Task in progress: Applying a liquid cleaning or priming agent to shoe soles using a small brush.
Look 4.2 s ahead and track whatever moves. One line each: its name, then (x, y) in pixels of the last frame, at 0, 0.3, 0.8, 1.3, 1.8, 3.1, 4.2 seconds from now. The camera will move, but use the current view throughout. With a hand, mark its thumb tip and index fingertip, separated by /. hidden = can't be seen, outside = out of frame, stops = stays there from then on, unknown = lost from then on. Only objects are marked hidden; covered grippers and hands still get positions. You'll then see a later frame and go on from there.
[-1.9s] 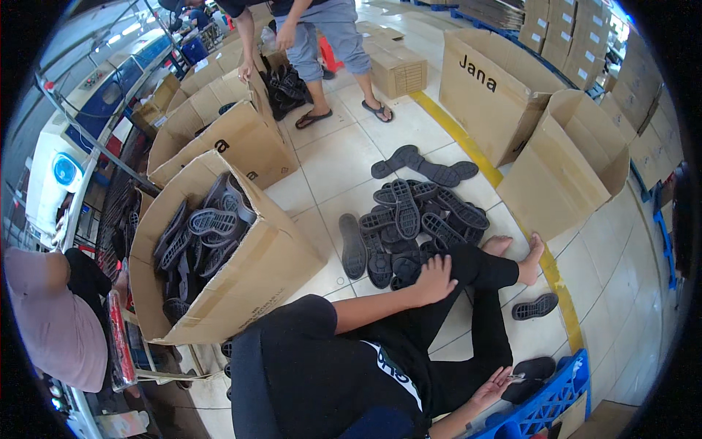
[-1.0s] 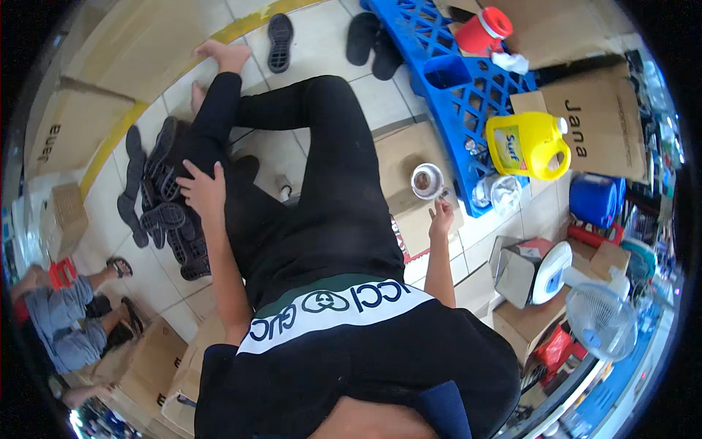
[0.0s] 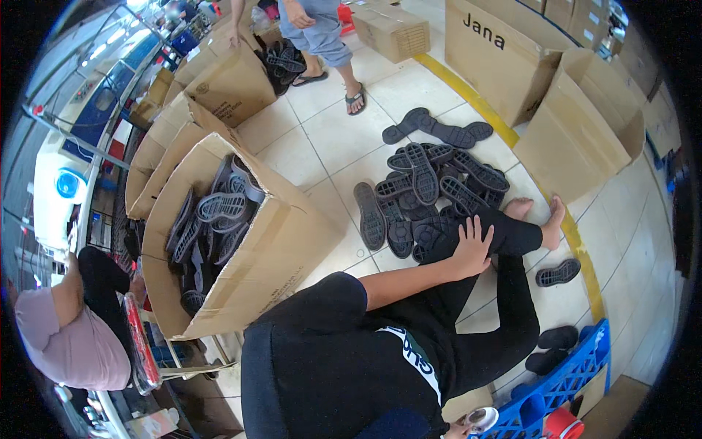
white plastic cup: (480, 419) (526, 400) (522, 302) (503, 264) (509, 272) (506, 265) (510, 265)
small brush: hidden hidden (534, 318) (536, 292) (530, 358) (551, 342) (553, 346)
left hand: (489, 258)/(492, 226) (507, 302)/(520, 283) (511, 297)/(524, 278) (490, 260)/(499, 244) (493, 267)/(502, 251) (492, 261)/(502, 245) (493, 261)/(504, 245)
right hand: (502, 334)/(505, 331) (521, 353)/(526, 349) (526, 321)/(526, 323) (526, 297)/(527, 298) (519, 360)/(523, 355) (545, 339)/(544, 333) (546, 343)/(545, 335)

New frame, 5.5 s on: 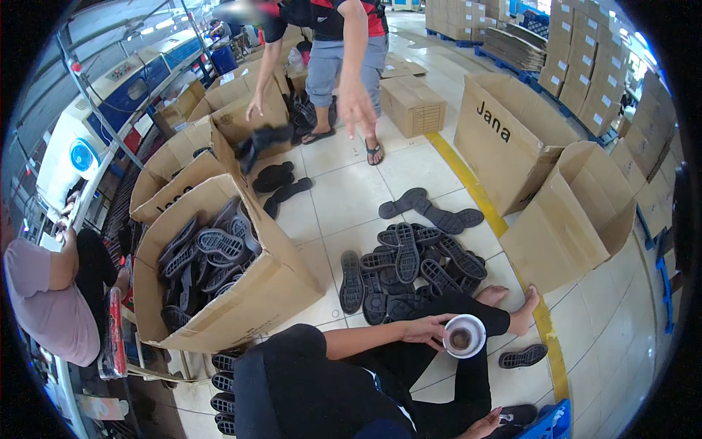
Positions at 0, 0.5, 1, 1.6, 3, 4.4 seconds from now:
white plastic cup: (464, 336) (402, 243) (366, 225) (480, 308) outside outside
small brush: (506, 417) (508, 418) (507, 418) outside outside hidden
left hand: (448, 333)/(462, 318) (393, 253)/(391, 238) (361, 239)/(357, 226) (451, 290)/(462, 284) (462, 438)/(480, 429) outside
right hand: (503, 415)/(508, 411) (502, 419)/(501, 411) (502, 422)/(502, 414) outside outside outside

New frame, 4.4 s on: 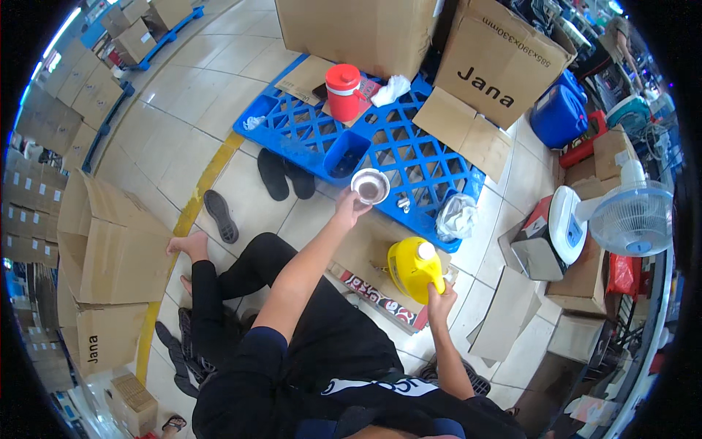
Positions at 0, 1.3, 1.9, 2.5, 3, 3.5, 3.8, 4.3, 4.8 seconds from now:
yellow Surf jug: (415, 269) (371, 242) (189, 378) (196, 403) (197, 407) (196, 404) (197, 406) (193, 400) (192, 398)
white jug cap: (426, 251) (353, 186) (144, 356) (177, 407) (178, 412) (176, 409) (178, 412) (171, 404) (170, 406)
left hand: (360, 194)/(356, 183) (283, 294)/(279, 273) (147, 389)/(132, 373) (170, 402)/(156, 397) (195, 418)/(172, 415) (186, 413)/(159, 404) (183, 406)/(163, 408) (179, 402)/(161, 401) (179, 404)/(160, 397)
right hand: (432, 284)/(432, 279) (396, 220)/(395, 200) (177, 338)/(180, 331) (202, 391)/(199, 385) (205, 391)/(206, 388) (207, 390)/(206, 386) (211, 392)/(208, 390) (208, 389)/(205, 386) (212, 394)/(209, 390)

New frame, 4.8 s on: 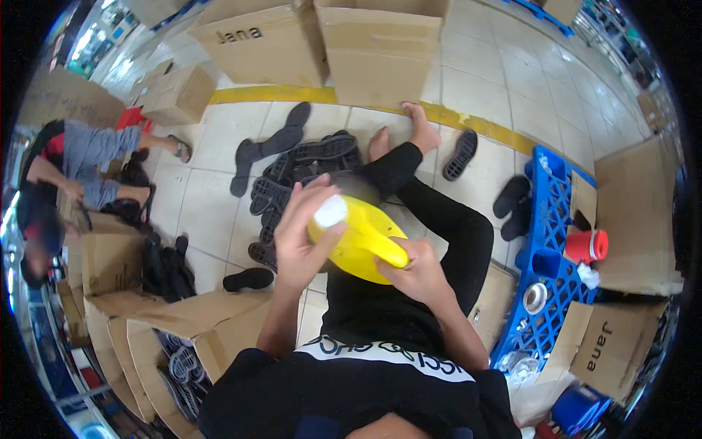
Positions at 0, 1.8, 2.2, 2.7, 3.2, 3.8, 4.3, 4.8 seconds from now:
yellow Surf jug: (359, 238) (523, 350) (510, 350) (495, 345) (486, 343) (481, 347) stops
white jug cap: (330, 211) (397, 214) (399, 214) (395, 214) (395, 216) (502, 246) (500, 291) (503, 291)
left hand: (339, 222)/(332, 189) (400, 204)/(400, 212) (402, 205)/(401, 213) (401, 206)/(399, 212) (400, 209)/(400, 213) (512, 237)/(514, 237) (516, 291)/(510, 284) (520, 289)/(519, 280)
right hand: (378, 262)/(377, 254) (548, 345)/(544, 351) (532, 343)/(527, 349) (499, 353)/(495, 352) (488, 351)/(485, 350) (482, 360)/(477, 359) (475, 364)/(471, 363) (476, 368)/(473, 369)

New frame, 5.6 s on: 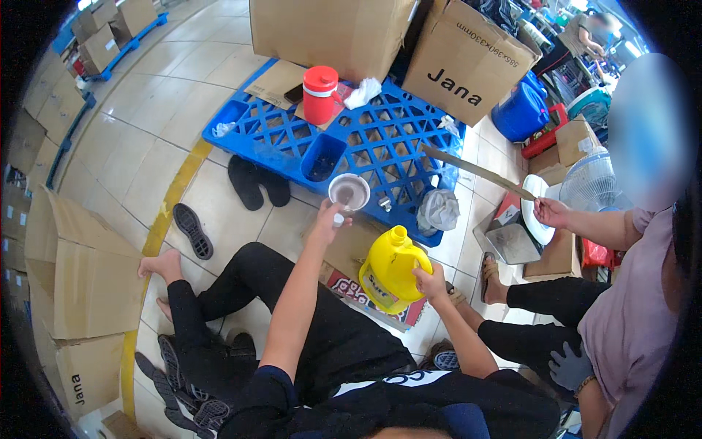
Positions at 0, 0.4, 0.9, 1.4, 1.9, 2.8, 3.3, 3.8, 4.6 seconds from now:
white plastic cup: (349, 193) (334, 223) (258, 312) (207, 410) (195, 436) (197, 419) (202, 397) (199, 394) (218, 380)
yellow Surf jug: (394, 270) (392, 273) (380, 267) (280, 266) (222, 371) (236, 374) (241, 351) (257, 338) (268, 326)
white jug cap: (338, 219) (324, 250) (279, 324) (247, 393) (243, 422) (247, 414) (249, 404) (250, 398) (267, 382)
left hand: (340, 206)/(336, 199) (327, 234)/(323, 225) (272, 308)/(263, 288) (225, 389)/(215, 373) (221, 416)/(208, 402) (227, 405)/(215, 387) (231, 390)/(223, 374) (230, 385)/(220, 365) (247, 370)/(234, 351)
right hand: (413, 270)/(414, 272) (409, 270)/(411, 274) (400, 255)/(405, 256) (291, 236)/(281, 217) (217, 363)/(220, 353) (242, 379)/(242, 361) (261, 355)/(259, 341) (256, 340)/(259, 319) (260, 334)/(268, 308)

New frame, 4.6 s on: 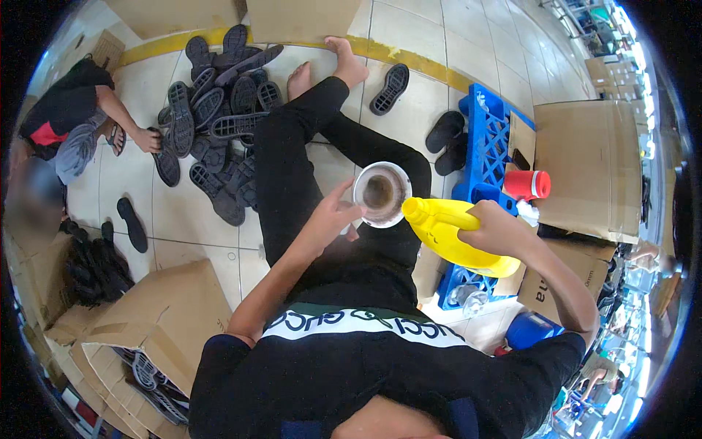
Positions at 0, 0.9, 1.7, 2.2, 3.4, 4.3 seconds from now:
right hand: (461, 234)/(466, 228) (462, 233)/(469, 226) (462, 232)/(470, 224) (462, 229)/(470, 220) stops

